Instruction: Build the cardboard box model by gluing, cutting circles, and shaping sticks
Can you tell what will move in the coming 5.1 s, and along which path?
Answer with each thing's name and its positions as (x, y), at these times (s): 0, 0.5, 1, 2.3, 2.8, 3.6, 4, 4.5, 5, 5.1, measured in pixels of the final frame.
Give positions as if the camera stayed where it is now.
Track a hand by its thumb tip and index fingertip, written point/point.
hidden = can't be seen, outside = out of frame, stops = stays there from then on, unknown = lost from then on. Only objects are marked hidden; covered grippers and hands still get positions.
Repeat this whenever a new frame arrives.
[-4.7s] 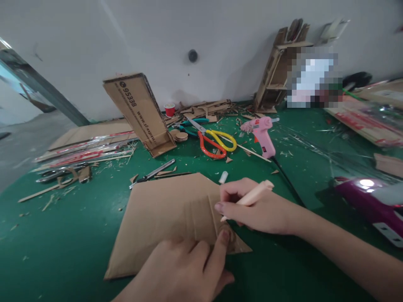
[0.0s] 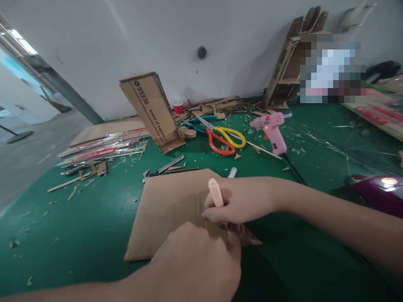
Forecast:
large brown cardboard sheet: (176, 210) (176, 210) (176, 210) (176, 210) (176, 210) (176, 210) (176, 210) (176, 210) (189, 224) (190, 224)
peach marker pen: (217, 196) (234, 192) (285, 172) (270, 156) (270, 157) (272, 160) (213, 133) (200, 135) stops
translucent marker cap: (232, 173) (232, 173) (232, 173) (234, 162) (225, 157) (239, 163) hidden hidden hidden hidden
small cardboard disc template: hidden (235, 225) hidden (202, 155) stops
right hand: (213, 218)/(227, 232) (214, 198)/(236, 210) (247, 165)/(248, 177) (257, 153)/(255, 151) (259, 153)/(253, 157) (257, 163)/(246, 160) (281, 139)/(283, 125) (257, 158)/(252, 139) (229, 145)/(230, 141) (227, 144)/(229, 139)

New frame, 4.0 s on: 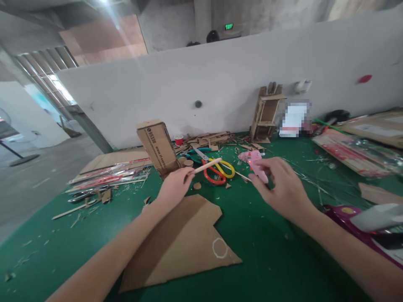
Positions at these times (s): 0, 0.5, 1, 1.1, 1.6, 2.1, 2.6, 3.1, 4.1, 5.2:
large brown cardboard sheet: (179, 243) (179, 243) (183, 249) (184, 249) (192, 248) (178, 220) (154, 163) (161, 158) (162, 166) (151, 174)
peach marker pen: (206, 166) (195, 169) (194, 174) stops
orange and yellow scissors: (215, 169) (215, 169) (212, 167) (212, 168) (213, 169) (214, 145) (231, 176) (226, 178) (222, 182) (222, 182)
left hand: (194, 175)/(197, 173) (193, 181)/(185, 182) (207, 231)/(200, 198) (208, 228)/(198, 199) (214, 229)/(202, 207) (191, 185)/(192, 181) (146, 138)/(146, 133) (147, 135)/(145, 128) (150, 143)/(149, 132) (146, 149)/(148, 138)
right hand: (252, 176)/(253, 166) (239, 190)/(234, 174) (219, 177)/(220, 173) (218, 175)/(220, 171) (218, 177)/(222, 169) (218, 164)/(216, 155) (218, 200)/(224, 199) (220, 196)/(220, 190) (217, 197)/(228, 195) (219, 195)/(230, 197)

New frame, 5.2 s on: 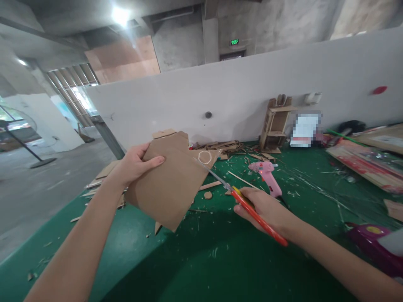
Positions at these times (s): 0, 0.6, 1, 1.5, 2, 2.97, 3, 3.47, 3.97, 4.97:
large brown cardboard sheet: (167, 182) (168, 182) (168, 181) (173, 182) (174, 183) (176, 185) (176, 185) (174, 188) (174, 188) (180, 220)
orange and yellow scissors: (234, 193) (234, 193) (234, 193) (234, 192) (235, 193) (236, 195) (236, 195) (233, 196) (232, 196) (252, 182)
left hand: (165, 159)/(166, 148) (166, 160)/(166, 150) (167, 161)/(166, 151) (170, 162)/(169, 153) (171, 164)/(170, 154) (173, 166)/(173, 155) (173, 167)/(172, 155) (171, 167)/(170, 157) (170, 166)/(170, 159) (191, 186)/(195, 181)
right hand: (233, 206)/(244, 209) (232, 207)/(242, 208) (233, 207)/(245, 210) (231, 206)/(240, 211) (233, 210)/(243, 213) (231, 208)/(244, 213) (230, 208)/(244, 214) (228, 210)/(244, 218) (229, 216)/(244, 218) (234, 199)/(227, 196)

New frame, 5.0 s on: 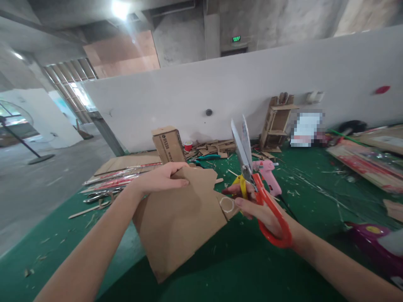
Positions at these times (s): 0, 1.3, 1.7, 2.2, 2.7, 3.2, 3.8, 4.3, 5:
large brown cardboard sheet: (179, 218) (134, 222) (130, 228) stops
orange and yellow scissors: (253, 180) hidden (249, 180) (251, 181) (248, 179) (237, 189) (235, 190) stops
small cardboard piece with drawn circle: (227, 205) hidden (230, 199) (222, 181) (209, 159) (206, 158) stops
left hand: (191, 184)/(195, 178) (158, 186)/(164, 182) (186, 187)/(190, 181) (218, 177)/(216, 179) (207, 160)/(204, 155) (212, 157)/(205, 155) (213, 158)/(209, 157) stops

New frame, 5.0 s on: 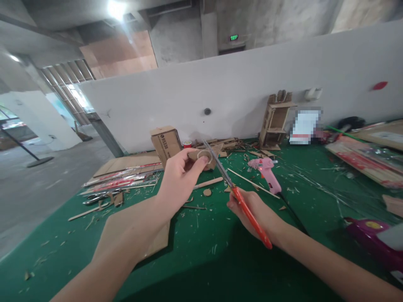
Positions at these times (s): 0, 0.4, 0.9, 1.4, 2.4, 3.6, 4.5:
small cardboard piece with drawn circle: (204, 159) (208, 160) (207, 159) (208, 160) (207, 167) (210, 161) (209, 162)
left hand: (210, 157)/(210, 157) (212, 160)/(213, 160) (210, 158)/(212, 165) (211, 160)/(209, 172) (210, 165)/(204, 178) (215, 163)/(212, 170) (215, 162)/(209, 175)
right hand: (225, 202)/(236, 208) (227, 204)/(235, 208) (227, 202)/(237, 208) (229, 202)/(238, 211) (232, 207)/(239, 212) (235, 203)/(233, 203) (232, 202)/(242, 211)

